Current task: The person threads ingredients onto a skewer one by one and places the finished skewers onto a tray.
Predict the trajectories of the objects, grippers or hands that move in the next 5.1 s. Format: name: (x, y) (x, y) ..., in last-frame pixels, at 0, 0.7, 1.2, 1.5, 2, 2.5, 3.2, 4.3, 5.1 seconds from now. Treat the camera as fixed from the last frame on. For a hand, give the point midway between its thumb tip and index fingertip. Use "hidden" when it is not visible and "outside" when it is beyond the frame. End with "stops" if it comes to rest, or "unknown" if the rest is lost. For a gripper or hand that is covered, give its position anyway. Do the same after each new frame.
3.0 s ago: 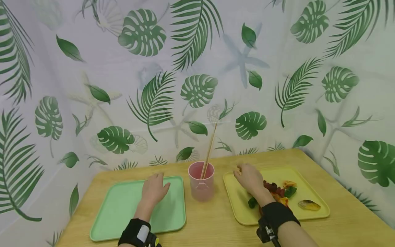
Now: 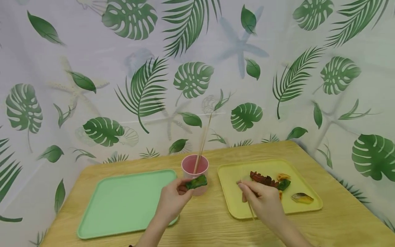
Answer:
wooden skewer: (248, 200) (199, 202) (203, 205) (203, 203) (201, 201) (201, 199) (200, 200) (214, 182) (295, 189)
green pepper piece: (197, 183) (183, 167) (186, 170) (185, 176) (187, 178) (175, 172) (177, 177) (219, 188) (305, 201)
left hand: (200, 179) (186, 166) (189, 170) (190, 176) (189, 176) (180, 172) (183, 177) (222, 187) (266, 198)
right hand: (241, 180) (200, 197) (202, 195) (202, 194) (203, 194) (207, 197) (218, 210) (228, 194) (311, 207)

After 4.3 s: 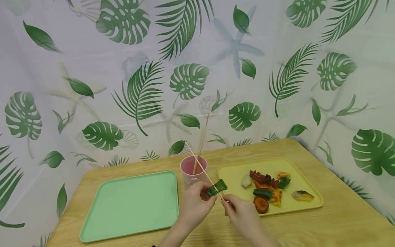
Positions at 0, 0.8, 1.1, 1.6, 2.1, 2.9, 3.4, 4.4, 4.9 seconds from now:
wooden skewer: (212, 183) (294, 187) (292, 187) (288, 191) (259, 189) (199, 203) (201, 205) (203, 207) (204, 208)
green pepper piece: (217, 188) (304, 199) (303, 200) (298, 202) (270, 200) (213, 211) (216, 213) (217, 214) (218, 216)
brown mushroom cap: (261, 204) (262, 203) (263, 202) (258, 201) (221, 187) (153, 179) (159, 183) (162, 184) (166, 185)
left hand: (220, 187) (266, 197) (266, 197) (261, 199) (227, 183) (161, 175) (167, 179) (170, 180) (173, 180)
right hand: (226, 194) (310, 204) (308, 206) (303, 208) (277, 206) (224, 212) (226, 212) stops

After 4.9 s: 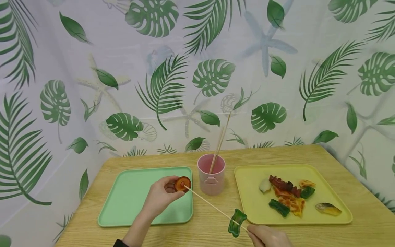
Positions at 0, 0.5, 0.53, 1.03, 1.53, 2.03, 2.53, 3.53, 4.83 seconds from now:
wooden skewer: (222, 213) (218, 212) (218, 212) (214, 208) (216, 199) (218, 195) (229, 190) (321, 197) (276, 192)
green pepper piece: (237, 223) (233, 224) (233, 224) (226, 221) (224, 207) (226, 204) (238, 199) (332, 213) (289, 208)
brown mushroom cap: (183, 185) (185, 186) (186, 185) (185, 178) (212, 194) (214, 191) (225, 187) (316, 193) (272, 190)
green pepper piece: (279, 208) (279, 208) (279, 208) (279, 208) (279, 208) (279, 208) (279, 208) (280, 210) (232, 192)
left hand: (190, 180) (191, 178) (190, 177) (191, 174) (213, 190) (218, 187) (231, 182) (278, 202) (234, 187)

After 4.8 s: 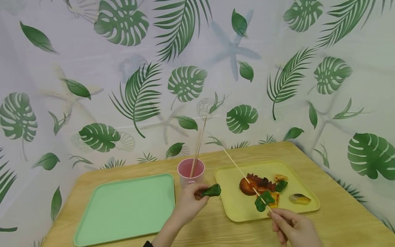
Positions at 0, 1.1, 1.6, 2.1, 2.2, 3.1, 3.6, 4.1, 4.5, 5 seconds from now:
wooden skewer: (252, 187) (202, 214) (200, 213) (203, 213) (203, 213) (203, 212) (214, 207) (246, 212) (293, 197) (304, 204)
green pepper piece: (264, 201) (216, 224) (213, 225) (216, 223) (217, 222) (212, 221) (225, 217) (256, 224) (304, 213) (316, 220)
brown mushroom cap: (248, 186) (200, 214) (199, 214) (201, 212) (202, 211) (199, 209) (212, 204) (242, 210) (289, 195) (299, 202)
green pepper piece: (211, 191) (164, 180) (166, 181) (173, 183) (173, 183) (186, 193) (203, 192) (236, 197) (284, 181) (291, 186)
left hand: (214, 186) (170, 179) (172, 181) (178, 183) (179, 183) (191, 192) (208, 192) (239, 195) (260, 193) (269, 195)
right hand: (270, 206) (225, 224) (225, 228) (224, 223) (225, 223) (222, 223) (233, 219) (263, 228) (307, 220) (323, 228)

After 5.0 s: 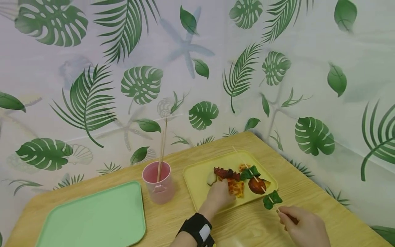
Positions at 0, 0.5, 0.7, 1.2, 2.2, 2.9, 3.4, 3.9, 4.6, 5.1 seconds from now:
wooden skewer: (261, 187) (261, 188) (259, 189) (239, 189) (192, 194) (194, 196) (189, 199) (189, 201) (188, 216) (190, 215)
green pepper piece: (272, 200) (273, 203) (271, 203) (251, 202) (204, 204) (207, 206) (203, 208) (204, 211) (205, 224) (208, 223)
brown mushroom cap: (257, 186) (258, 189) (256, 189) (236, 190) (189, 195) (190, 197) (186, 199) (187, 203) (187, 218) (189, 217)
green pepper piece: (249, 173) (250, 175) (249, 176) (230, 177) (180, 183) (182, 187) (178, 188) (178, 192) (176, 209) (178, 208)
orange grilled meat piece: (232, 187) (232, 187) (231, 187) (208, 185) (145, 186) (146, 194) (148, 193) (143, 188) (142, 189) (138, 188)
left hand: (234, 184) (234, 182) (232, 183) (213, 180) (154, 182) (153, 187) (155, 186) (150, 182) (150, 182) (147, 183)
right hand: (277, 205) (279, 208) (277, 207) (257, 206) (212, 206) (213, 207) (209, 208) (212, 211) (214, 222) (216, 222)

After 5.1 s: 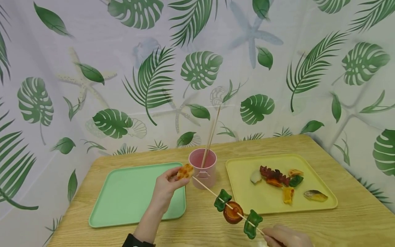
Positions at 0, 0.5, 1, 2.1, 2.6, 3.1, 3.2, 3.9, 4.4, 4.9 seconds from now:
wooden skewer: (234, 211) (231, 209) (230, 205) (224, 200) (219, 202) (187, 204) (180, 205) (167, 192) (168, 196) (170, 200)
green pepper piece: (252, 224) (249, 223) (246, 217) (234, 207) (228, 210) (192, 212) (185, 212) (168, 193) (168, 197) (170, 196)
brown mushroom cap: (233, 213) (230, 211) (228, 205) (218, 197) (214, 198) (182, 199) (176, 199) (165, 184) (168, 187) (171, 187)
green pepper piece: (222, 200) (220, 198) (218, 193) (209, 187) (205, 188) (177, 187) (171, 187) (163, 175) (167, 178) (171, 177)
orange grilled meat piece: (185, 172) (185, 170) (189, 170) (198, 177) (195, 177) (171, 181) (165, 177) (161, 167) (166, 170) (167, 170)
left hand: (193, 169) (193, 167) (196, 167) (204, 174) (199, 172) (177, 175) (172, 172) (166, 172) (170, 184) (180, 172)
right hand: (262, 227) (259, 225) (255, 220) (242, 208) (237, 213) unknown

